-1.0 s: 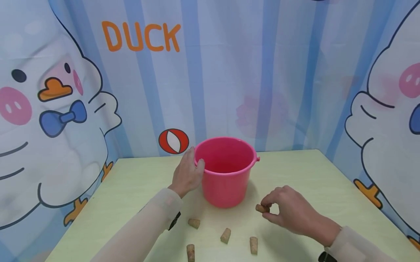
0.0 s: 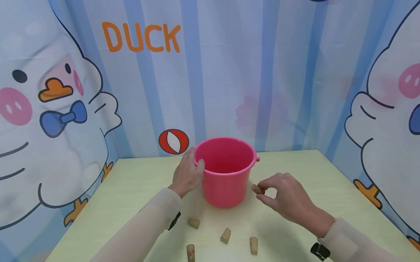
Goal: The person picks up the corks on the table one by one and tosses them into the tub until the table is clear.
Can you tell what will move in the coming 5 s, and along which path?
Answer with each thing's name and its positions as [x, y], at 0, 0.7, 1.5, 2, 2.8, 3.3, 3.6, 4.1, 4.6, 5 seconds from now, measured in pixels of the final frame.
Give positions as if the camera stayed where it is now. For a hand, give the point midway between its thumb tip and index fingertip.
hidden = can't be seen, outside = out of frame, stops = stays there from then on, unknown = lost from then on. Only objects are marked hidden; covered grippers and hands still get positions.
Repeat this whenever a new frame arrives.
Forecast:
tan cork stopper: [257, 189] [254, 179] [250, 167] [248, 163] [243, 158] [241, 156] [238, 156] [235, 169] hidden hidden
right hand: [252, 190] [249, 180] [244, 168] [243, 164] [239, 161] [236, 159] stops

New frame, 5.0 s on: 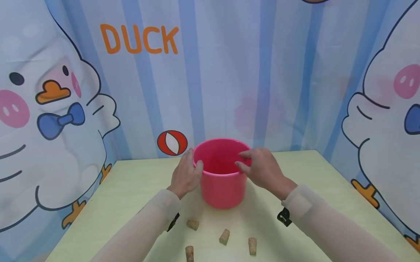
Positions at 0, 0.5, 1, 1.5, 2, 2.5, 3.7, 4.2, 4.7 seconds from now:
right hand: [234, 159] [236, 163] [238, 167] [238, 175] [242, 183] [245, 186] [247, 207] [248, 217] [251, 224]

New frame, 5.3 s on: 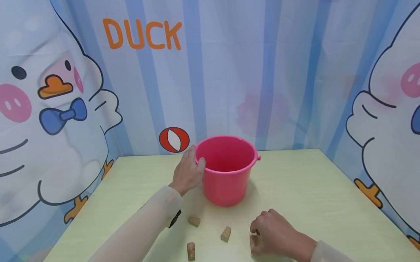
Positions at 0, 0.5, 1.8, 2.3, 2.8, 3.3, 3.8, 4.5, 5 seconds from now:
tan cork stopper: [253, 244] [253, 243] [250, 220] [248, 209] [248, 198] [247, 187] [247, 177] [245, 165] [243, 158]
right hand: [255, 232] [253, 234] [244, 217] [242, 206] [242, 195] [242, 182] [241, 175] [239, 167] [237, 161]

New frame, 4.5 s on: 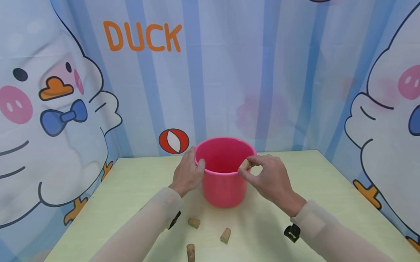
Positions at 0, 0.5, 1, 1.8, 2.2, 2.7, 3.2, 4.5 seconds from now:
tan cork stopper: [245, 166] [242, 159] [240, 158] hidden hidden hidden hidden hidden
right hand: [239, 168] [237, 162] [235, 160] [236, 158] [237, 157] [237, 162] [236, 171] [237, 192]

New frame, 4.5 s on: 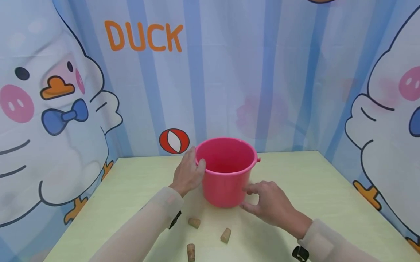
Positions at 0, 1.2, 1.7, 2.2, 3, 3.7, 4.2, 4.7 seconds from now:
right hand: [237, 193] [236, 208] [230, 213] [227, 220] [222, 226] [223, 229] [223, 227] [222, 224]

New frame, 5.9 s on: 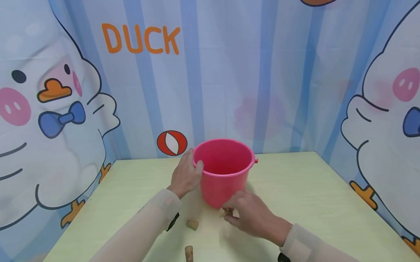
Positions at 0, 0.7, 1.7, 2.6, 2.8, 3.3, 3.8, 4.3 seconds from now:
tan cork stopper: [224, 212] [226, 199] [230, 180] [233, 168] [233, 165] [233, 162] [234, 159] hidden
right hand: [222, 210] [223, 199] [227, 181] [230, 169] [230, 166] [229, 163] [229, 161] [230, 159]

